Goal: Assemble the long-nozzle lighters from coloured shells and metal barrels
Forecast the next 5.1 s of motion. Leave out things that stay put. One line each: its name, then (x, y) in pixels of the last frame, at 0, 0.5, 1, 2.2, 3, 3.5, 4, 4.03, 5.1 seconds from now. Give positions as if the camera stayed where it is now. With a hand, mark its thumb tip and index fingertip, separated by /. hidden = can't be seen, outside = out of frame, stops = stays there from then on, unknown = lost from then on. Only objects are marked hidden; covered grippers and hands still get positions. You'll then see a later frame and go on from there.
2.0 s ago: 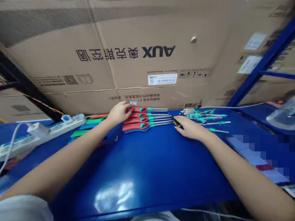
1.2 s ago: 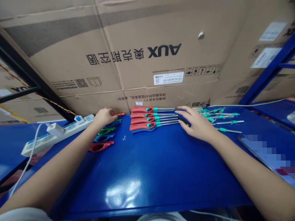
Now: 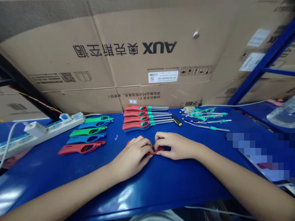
orange lighter shell half with inner fittings: (148, 150) (148, 144) (151, 156) (149, 154) (147, 153) (140, 151) (136, 152) stops
orange lighter shell cover half: (148, 148) (148, 142) (148, 142) (138, 140) stops
metal barrel with green collar and wires: (213, 128) (213, 128) (213, 128) hidden hidden (201, 118) (167, 125) (166, 128) (163, 144)
left hand: (151, 155)/(154, 156) (140, 148)/(143, 138) (141, 147)/(143, 137) (146, 159)/(148, 153) (144, 158)/(145, 153) (137, 155)/(137, 152) (135, 135)/(136, 130) (134, 133)/(137, 131) (141, 143)/(142, 141)
right hand: (158, 153)/(157, 153) (162, 146)/(164, 146) (163, 150)/(173, 150) unknown

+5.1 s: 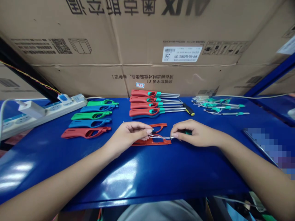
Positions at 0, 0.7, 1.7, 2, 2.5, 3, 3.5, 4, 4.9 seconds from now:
orange lighter shell half with inner fittings: (148, 142) (150, 142) (149, 142) (150, 142) (150, 143) (153, 144) stops
metal barrel with green collar and wires: (182, 134) (181, 139) (178, 138) (178, 139) (178, 138) (180, 139) (180, 140) (178, 141) (178, 142)
left hand: (154, 131)/(153, 129) (149, 138)/(154, 140) (149, 139)/(153, 140) (148, 139)/(153, 140) (149, 140)/(155, 141) (152, 141)/(158, 140) (152, 141)/(158, 141) (152, 141)/(157, 142) (154, 145)/(154, 146)
right hand: (172, 136)/(173, 140) (174, 142)/(173, 142) (171, 142)/(174, 142) (171, 143)/(174, 142) (170, 140)/(174, 141) (169, 142)/(174, 140) (171, 144)/(170, 142) (166, 145)/(166, 146) (168, 146)/(168, 146)

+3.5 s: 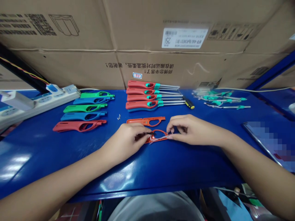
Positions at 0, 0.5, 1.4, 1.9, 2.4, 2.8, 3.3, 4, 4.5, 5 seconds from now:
left hand: (150, 135)/(155, 135) (149, 135)/(154, 136) (151, 139)/(151, 140) (147, 142)/(148, 139) (139, 146)/(150, 135) (146, 142)/(150, 138) (145, 143)/(151, 137) (151, 143)/(157, 137) (151, 144)/(151, 142) (145, 150)/(159, 143)
right hand: (169, 138)/(168, 136) (164, 139)/(163, 139) (165, 140)/(166, 140) (166, 140)/(166, 140) (164, 141)/(166, 140) (166, 140)/(168, 138) (166, 140)/(169, 138) (163, 134)/(165, 137) (163, 135)/(164, 138) (169, 142)/(169, 143)

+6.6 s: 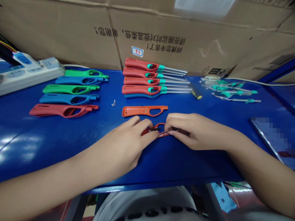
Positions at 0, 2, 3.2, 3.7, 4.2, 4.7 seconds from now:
right hand: (171, 132)/(169, 135) (174, 132)/(168, 136) (174, 133)/(168, 136) (176, 136)/(165, 135) stops

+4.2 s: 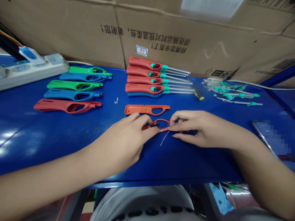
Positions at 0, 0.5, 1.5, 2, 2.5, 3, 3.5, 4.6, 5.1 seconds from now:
orange lighter shell half with inner fittings: (147, 127) (147, 127) (148, 127) (155, 126) stops
metal barrel with green collar and wires: (186, 129) (186, 129) (187, 128) (196, 125) stops
small green plastic trigger: hidden hidden hidden hidden hidden hidden (206, 87) (182, 113) (179, 113)
left hand: (142, 137)/(161, 131) (144, 136)/(159, 131) (143, 136)/(158, 133) (144, 134)/(160, 130) (143, 132)/(159, 129) (146, 133)/(159, 129) (150, 131)/(159, 125) (153, 129)/(159, 126) (154, 130)/(161, 125)
right hand: (177, 135)/(168, 134) (177, 135)/(170, 135) (177, 134)/(168, 135) (193, 101)/(185, 100) (230, 95)/(230, 95) (228, 96)/(229, 94) (201, 91)/(201, 84) (183, 112)/(180, 113) (182, 117)/(184, 113)

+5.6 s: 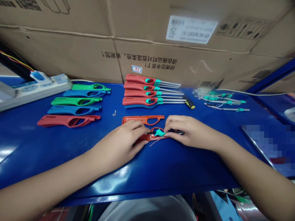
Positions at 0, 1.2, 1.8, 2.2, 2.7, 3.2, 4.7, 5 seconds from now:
orange lighter shell half with inner fittings: (147, 137) (143, 141) (143, 142) (143, 141) (147, 138) (147, 138) (150, 137) (150, 138)
small green plastic trigger: (159, 133) (153, 137) (153, 137) (153, 137) (156, 137) stops
left hand: (147, 140)/(152, 136) (146, 145)/(151, 139) (146, 144)/(150, 139) (145, 145)/(152, 136) (146, 145)/(152, 137) (144, 145)/(155, 136) (146, 142)/(158, 134) (147, 142)/(158, 134)
right hand: (166, 135)/(165, 136) (162, 139)/(161, 141) (164, 140)/(161, 142) (167, 142)/(161, 142) (165, 136)/(161, 135) (169, 128)/(165, 127) (193, 100)/(198, 97) (193, 99)/(197, 97)

